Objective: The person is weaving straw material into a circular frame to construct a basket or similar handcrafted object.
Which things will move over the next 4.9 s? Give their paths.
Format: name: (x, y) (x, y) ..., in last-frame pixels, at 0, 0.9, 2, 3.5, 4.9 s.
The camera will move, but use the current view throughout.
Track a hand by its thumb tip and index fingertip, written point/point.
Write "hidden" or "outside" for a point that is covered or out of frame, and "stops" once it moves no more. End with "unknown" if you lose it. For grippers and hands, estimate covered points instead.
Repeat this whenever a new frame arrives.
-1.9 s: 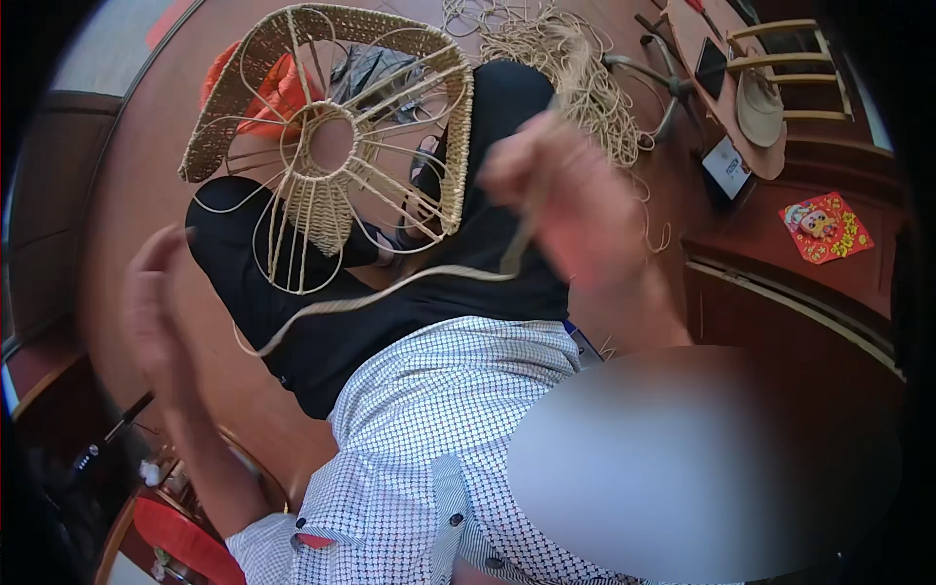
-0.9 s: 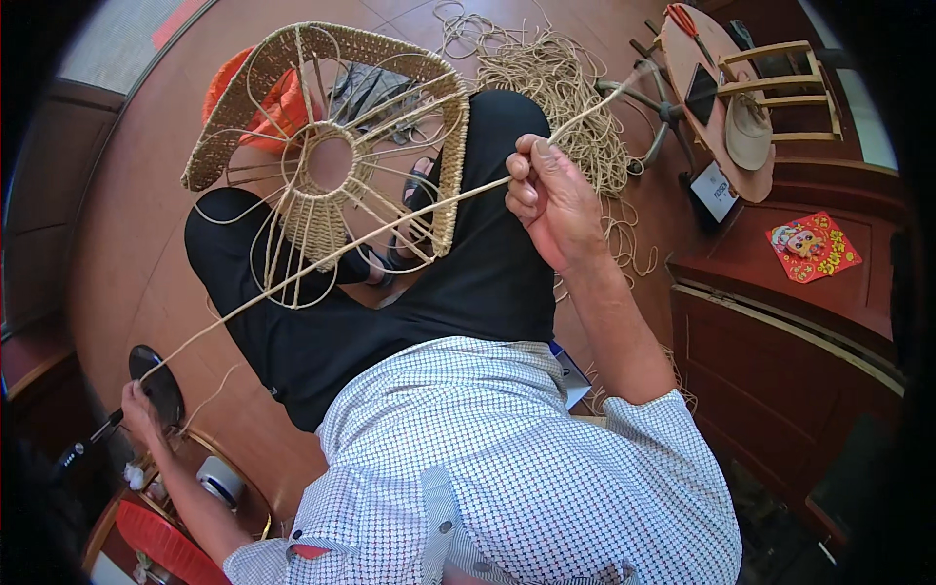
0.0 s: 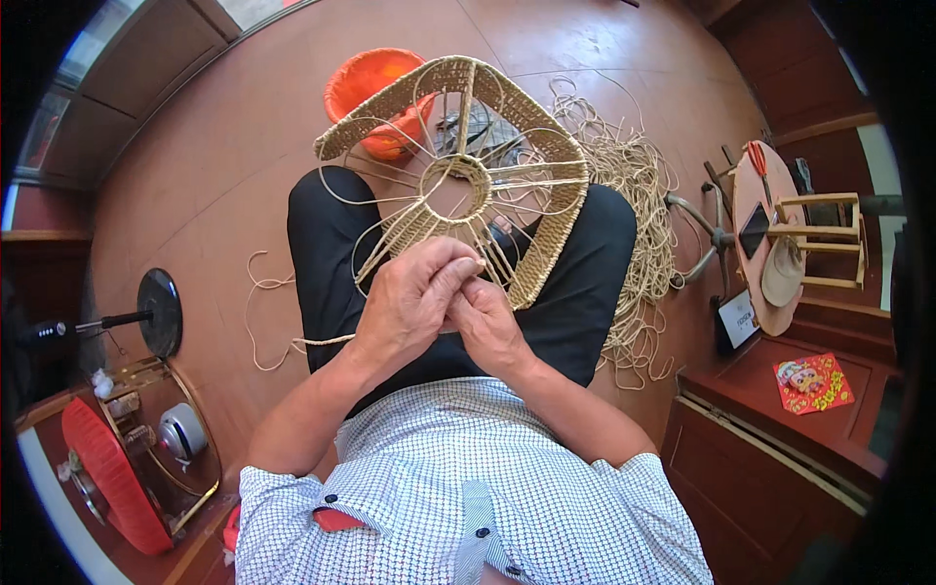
long straw cord: (325, 341) (278, 275) (315, 289) (320, 267) (278, 275)
left hand: (465, 262)/(467, 269) (418, 176)/(423, 180) (455, 172)/(455, 161) (459, 168)/(460, 159) (446, 169)/(448, 151)
right hand: (443, 279)/(421, 299) (463, 199)/(471, 192) (475, 215)/(463, 201) (470, 127)/(473, 119) (458, 203)/(467, 172)

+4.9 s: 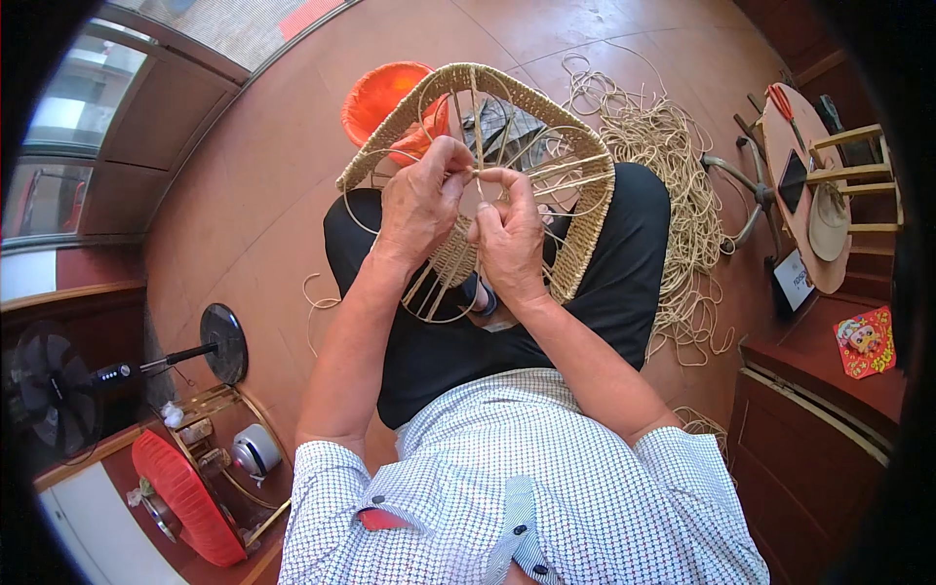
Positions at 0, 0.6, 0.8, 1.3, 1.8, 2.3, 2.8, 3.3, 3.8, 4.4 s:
long straw cord: (322, 303) (356, 280) (356, 277) (313, 312) (353, 288) (355, 285) (347, 292) (336, 266) (325, 239) (327, 235)
left hand: (463, 176)/(461, 158) (465, 184)/(468, 172) (465, 169)/(464, 161) (455, 137)/(449, 134) (493, 205)/(475, 177) (481, 186)/(494, 213) (390, 149)/(419, 156) (456, 173)/(451, 164) (447, 186)/(430, 178) (483, 188)/(460, 184)
right hand: (481, 208)/(484, 175) (499, 185)/(494, 165) (484, 173)/(481, 160) (479, 168)/(473, 159) (486, 166)/(481, 162) (486, 173)/(481, 167) (474, 169)/(481, 163) (474, 176)/(479, 168) (472, 165)/(481, 164) (474, 161)/(485, 160)

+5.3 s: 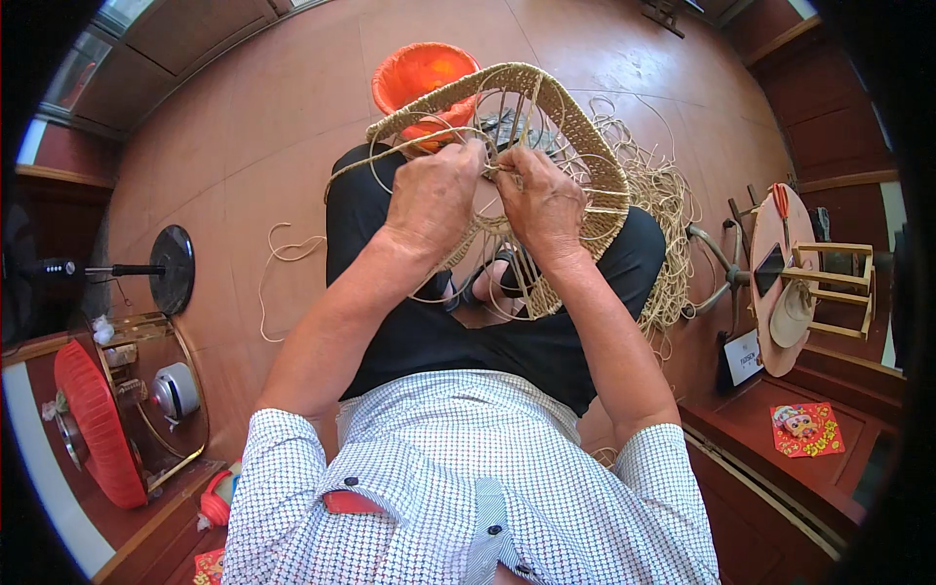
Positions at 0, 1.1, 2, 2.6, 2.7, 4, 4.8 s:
long straw cord: (339, 173) (372, 166) (284, 281) (344, 240) (341, 236) (351, 218) (304, 344)
left hand: (470, 168)/(466, 162) (505, 207)/(501, 193) (136, 378)/(153, 398) (418, 269)/(412, 256) (405, 273)/(398, 262) (252, 232)/(248, 217) (495, 130)/(486, 123)
right hand: (501, 170)/(506, 164) (509, 177)/(504, 168) (494, 160)/(500, 159) (491, 160)/(499, 160) (492, 160)/(499, 160) (493, 182)/(498, 183) (493, 198)/(512, 197)

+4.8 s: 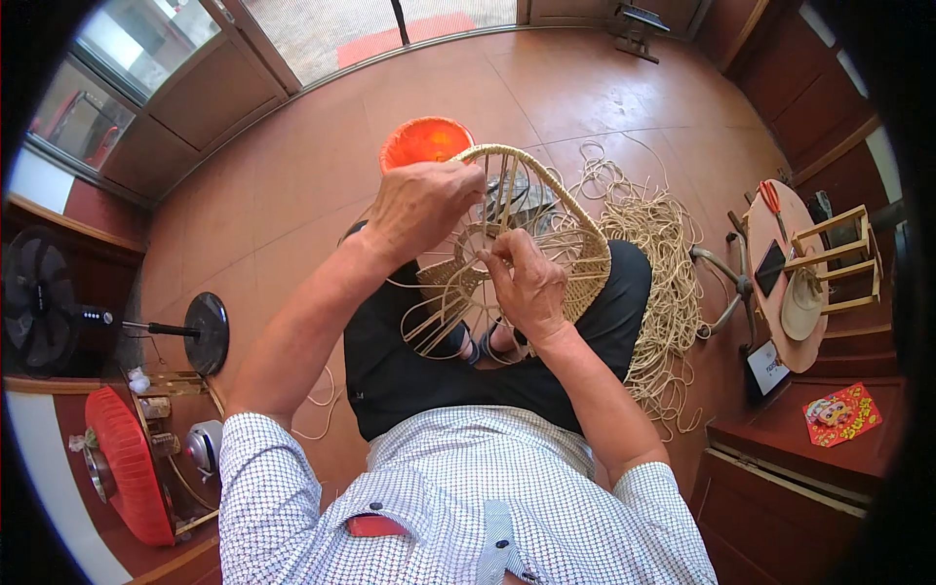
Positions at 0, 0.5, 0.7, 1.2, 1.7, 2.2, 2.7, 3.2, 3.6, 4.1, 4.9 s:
long straw cord: (331, 388) (350, 190) (353, 193) (359, 198) (320, 383) (276, 312) (279, 303) (289, 297) (316, 353) stops
left hand: (476, 193)/(467, 188) (497, 140)/(488, 134) (498, 138)/(489, 132) (509, 153)/(499, 144) (485, 223)/(481, 215) (500, 232)/(490, 227) (493, 228)/(487, 220) (494, 298)/(508, 258) (495, 291)/(510, 262) (480, 233)/(496, 209) (491, 262)/(508, 249)
right hand: (485, 253)/(501, 250) (492, 258)/(504, 253) (501, 261)/(508, 256) (536, 188)/(547, 169) (505, 255)/(523, 242) (516, 287)/(531, 261) (519, 291)/(526, 262) (516, 294)/(526, 273) (513, 293)/(530, 277) (512, 290)/(519, 268) (510, 280)/(541, 257)

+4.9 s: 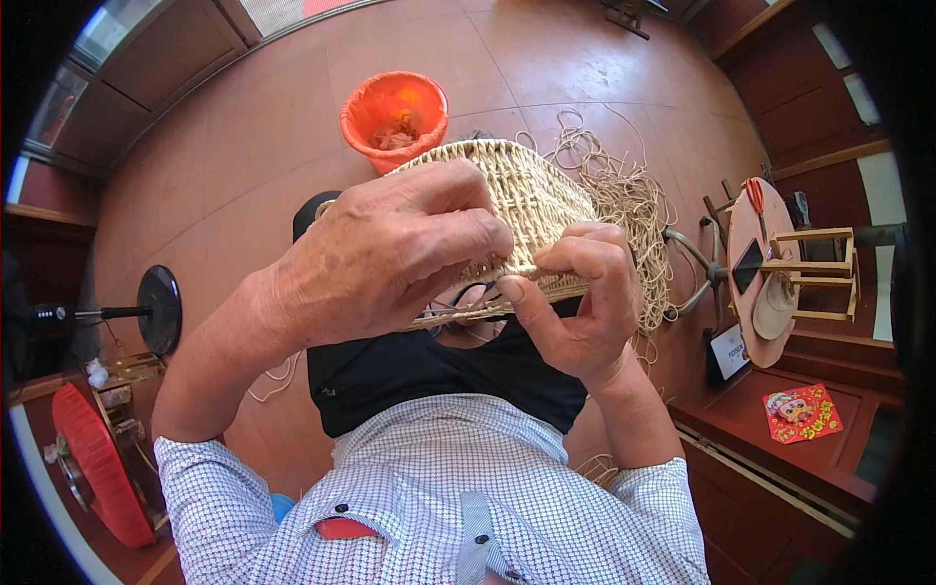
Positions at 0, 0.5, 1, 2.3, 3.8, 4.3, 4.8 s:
partly woven straw basket frame: (475, 231) (471, 225) (475, 221) (437, 213) stops
long straw cord: (278, 377) (264, 385) (275, 373) (272, 273) (276, 253) stops
left hand: (481, 261)/(504, 249) (490, 240)/(491, 220) (470, 215)/(507, 186) (492, 159)/(511, 142) (504, 164)/(508, 157) (497, 164)/(498, 161) (504, 159)/(500, 161)
right hand: (500, 281)/(541, 261) (505, 270)/(541, 252) (498, 249)/(531, 229) (503, 153)/(507, 145) stops

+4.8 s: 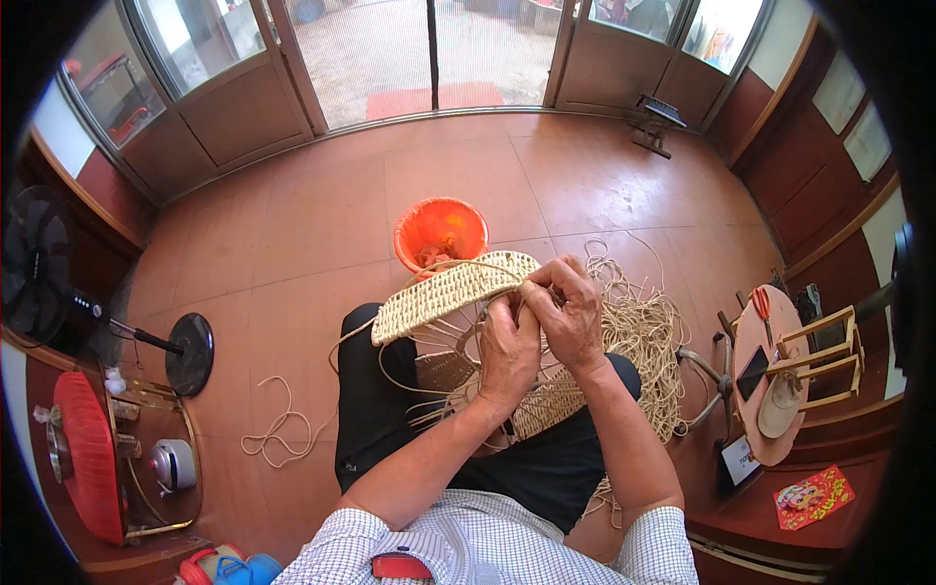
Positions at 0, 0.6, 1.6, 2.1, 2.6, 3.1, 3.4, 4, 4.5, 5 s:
partly woven straw basket frame: (477, 336) (475, 338) (497, 336) (495, 337) (498, 339) (499, 332) (499, 336) stops
long straw cord: (332, 351) (332, 349) (374, 288) (371, 291) (377, 286) (383, 279) (388, 279) (469, 386) (498, 447) (485, 437)
left hand: (532, 295)/(528, 295) (529, 296)/(536, 294) (501, 335)/(504, 322) (494, 337)/(503, 318) (491, 354)/(495, 332) (490, 338)/(486, 329) (484, 345)/(484, 327) (486, 335)/(486, 324) (487, 389)/(490, 385) (468, 461)/(479, 461)
right hand: (530, 286)/(536, 286) (531, 286)/(539, 286) (531, 249)/(536, 251) (545, 305)/(543, 294) (486, 387)/(495, 349) (492, 368)/(495, 343) (491, 370)/(495, 339) (490, 383)/(486, 392) (486, 490)/(480, 492) (508, 358)/(481, 359)

